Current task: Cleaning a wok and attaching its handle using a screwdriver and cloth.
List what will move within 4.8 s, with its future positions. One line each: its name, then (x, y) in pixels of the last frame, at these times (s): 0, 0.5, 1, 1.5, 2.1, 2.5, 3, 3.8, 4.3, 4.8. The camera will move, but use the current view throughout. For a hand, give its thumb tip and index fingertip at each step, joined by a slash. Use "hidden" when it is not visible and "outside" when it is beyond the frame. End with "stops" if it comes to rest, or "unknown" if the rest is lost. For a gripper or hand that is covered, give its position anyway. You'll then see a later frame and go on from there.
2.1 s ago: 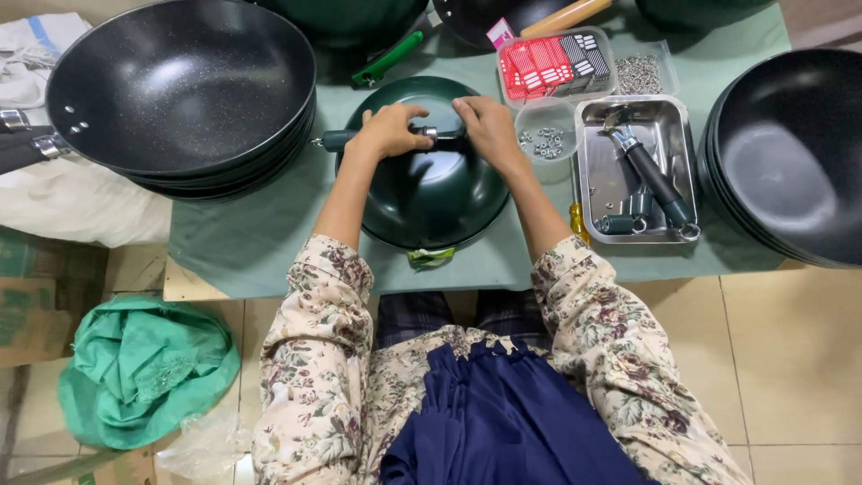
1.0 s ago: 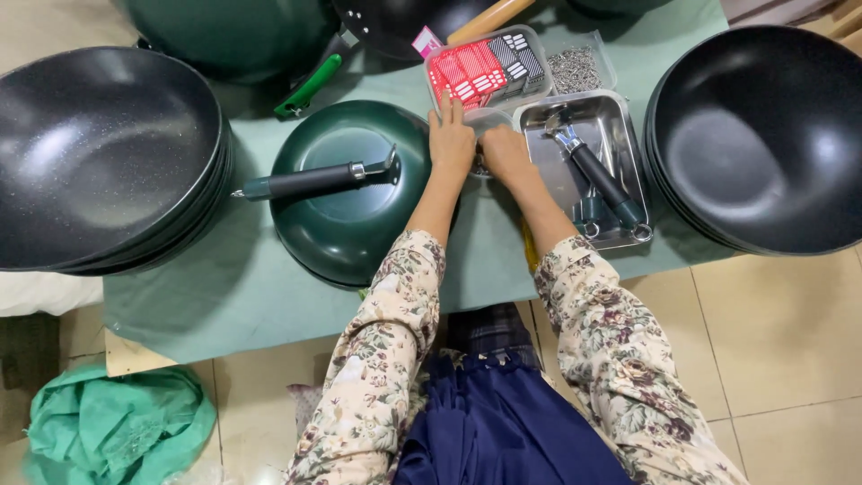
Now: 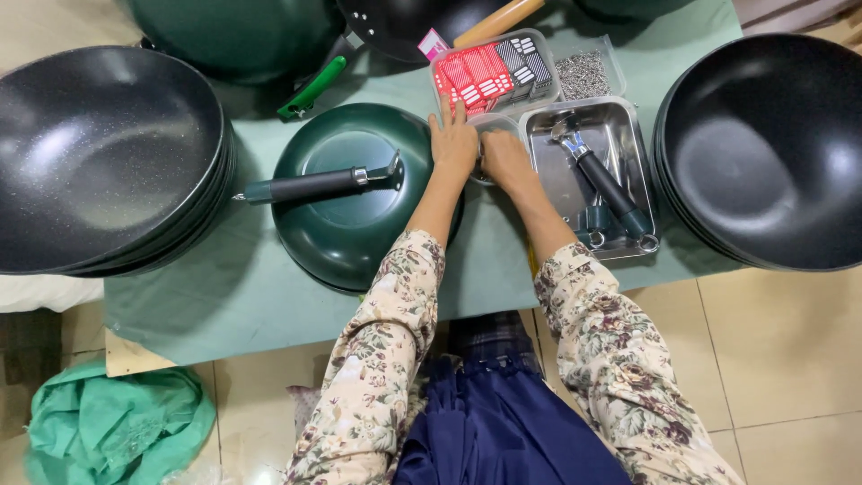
black and green wok handle: (318, 185) (318, 185) (318, 185) (318, 185) (337, 194) (364, 249) (400, 277) (450, 323) (437, 339) (419, 347)
small metal screw and nut: hidden (487, 130) (482, 158) (421, 184) hidden hidden hidden hidden hidden hidden
left hand: (468, 134)/(466, 130) (470, 138)/(467, 133) (475, 168)/(473, 159) (420, 199)/(415, 195) (322, 217)/(309, 195) (373, 274)/(347, 265) (367, 297)/(364, 292) (346, 289)/(334, 285) (365, 272)/(371, 272) (334, 286)/(356, 293)
right hand: (487, 153)/(488, 152) (495, 136)/(485, 128) (497, 155)/(486, 146) (434, 182)/(424, 176) (418, 223)/(410, 215) (391, 295)/(384, 295) (410, 333)/(396, 331) (467, 396)/(440, 383) (459, 412)/(427, 399) (444, 421)/(415, 409)

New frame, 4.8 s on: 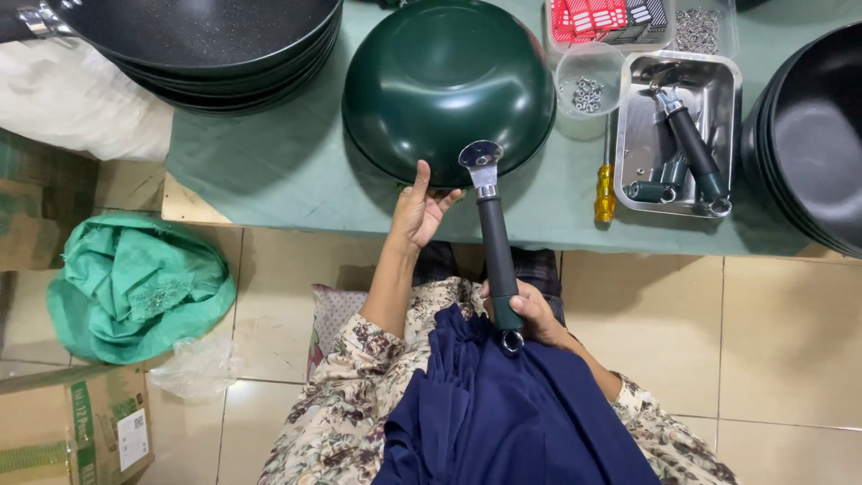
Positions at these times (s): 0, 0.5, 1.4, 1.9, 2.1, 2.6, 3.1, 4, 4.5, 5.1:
dark green wok: (448, 90) (455, 80) (462, 75) (457, 70) (459, 68) (457, 67) (458, 72) (461, 68) stops
black and green wok handle: (494, 238) (499, 233) (492, 229) (471, 227) (475, 228) (477, 227) (486, 227) stops
small metal screw and nut: hidden hidden hidden hidden hidden hidden hidden (533, 197) (528, 169) hidden
left hand: (425, 162)/(443, 175) (445, 141)/(466, 148) (480, 153)/(479, 142) (462, 149)/(460, 143) (466, 145)/(465, 144) (464, 143)/(464, 151) (472, 147)/(471, 150) (472, 140)/(471, 159) (476, 134)/(476, 149) (479, 134)/(477, 151)
right hand: (515, 302)/(482, 292) (522, 300)/(485, 290) (515, 290)/(475, 283) (492, 280)/(449, 278) (499, 272)/(450, 279) (501, 262)/(457, 282) (514, 260)/(471, 290) (540, 197)/(529, 167) (527, 173)/(525, 151) (492, 151)/(494, 147)

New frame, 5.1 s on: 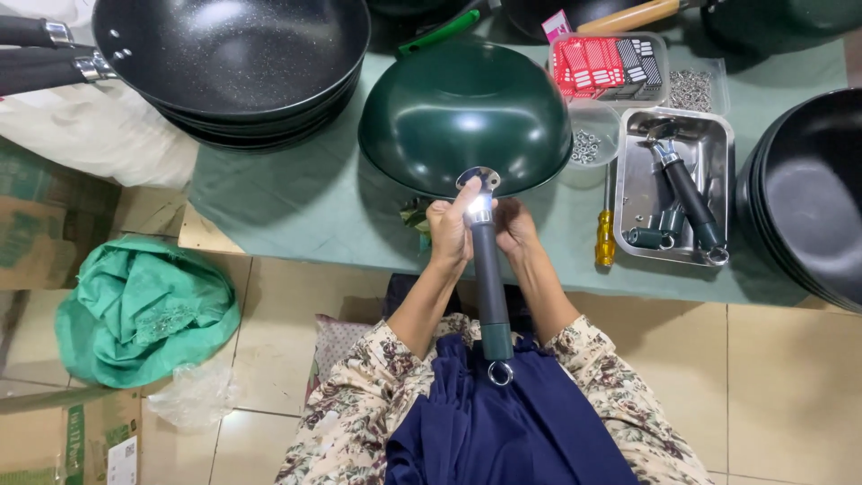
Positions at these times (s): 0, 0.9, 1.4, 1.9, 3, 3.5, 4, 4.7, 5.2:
right hand: (494, 197)/(495, 193) (541, 205)/(538, 201) (557, 219)/(550, 215) (561, 224)/(552, 220) (580, 235)/(564, 230) (500, 170)/(481, 166) (507, 173)/(484, 169) (562, 238)/(547, 226) (521, 203)/(520, 190)

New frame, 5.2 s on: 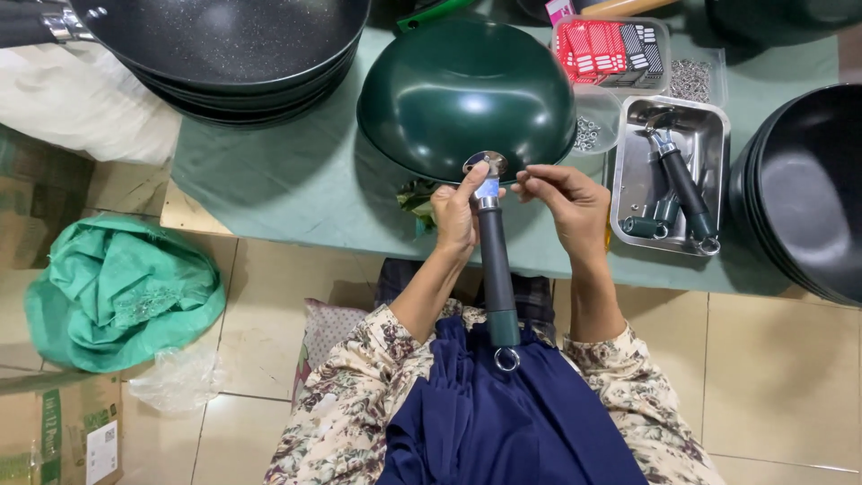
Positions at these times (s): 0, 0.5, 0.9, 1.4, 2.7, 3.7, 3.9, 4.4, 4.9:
small metal screw and nut: (521, 176) (486, 156) (487, 155) (484, 156) (485, 158) (488, 156) (492, 158) (485, 157) (483, 157)
right hand: (529, 182)/(529, 169) (499, 151)/(485, 140) (500, 150)/(488, 138) (494, 154)/(489, 146) (484, 157)/(495, 146) (531, 167)/(492, 161) (530, 163)/(496, 157) (499, 154)/(487, 153) (488, 157)/(490, 151)

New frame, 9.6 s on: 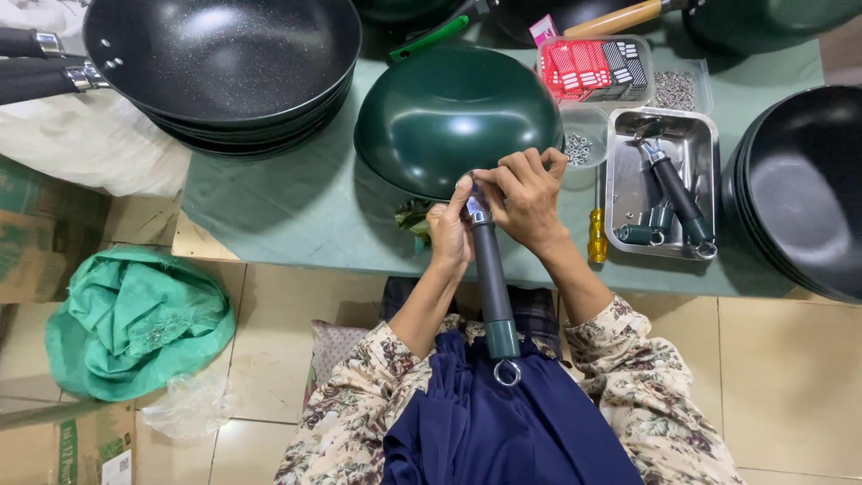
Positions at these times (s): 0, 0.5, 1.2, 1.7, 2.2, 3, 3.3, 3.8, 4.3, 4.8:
black and green wok handle: (489, 271) (488, 271) (485, 271) (462, 281) (442, 288) (450, 280) (453, 280) (455, 212) stops
left hand: (469, 184)/(471, 203) (467, 184)/(470, 200) (466, 183)/(469, 200) (450, 195)/(453, 215) (441, 209)/(442, 223) (443, 223)/(442, 227) (454, 228)/(427, 216) (515, 176)/(524, 162) (579, 122)/(573, 123) (571, 118)/(565, 113)
right hand: (479, 173)/(483, 178) (478, 172)/(484, 179) (476, 172)/(481, 178) (460, 190)/(461, 193) (447, 209)/(448, 211) (454, 215)/(456, 218) (455, 216)/(459, 217) (564, 173)/(565, 169) (584, 147)/(590, 149) (579, 143)/(581, 144)

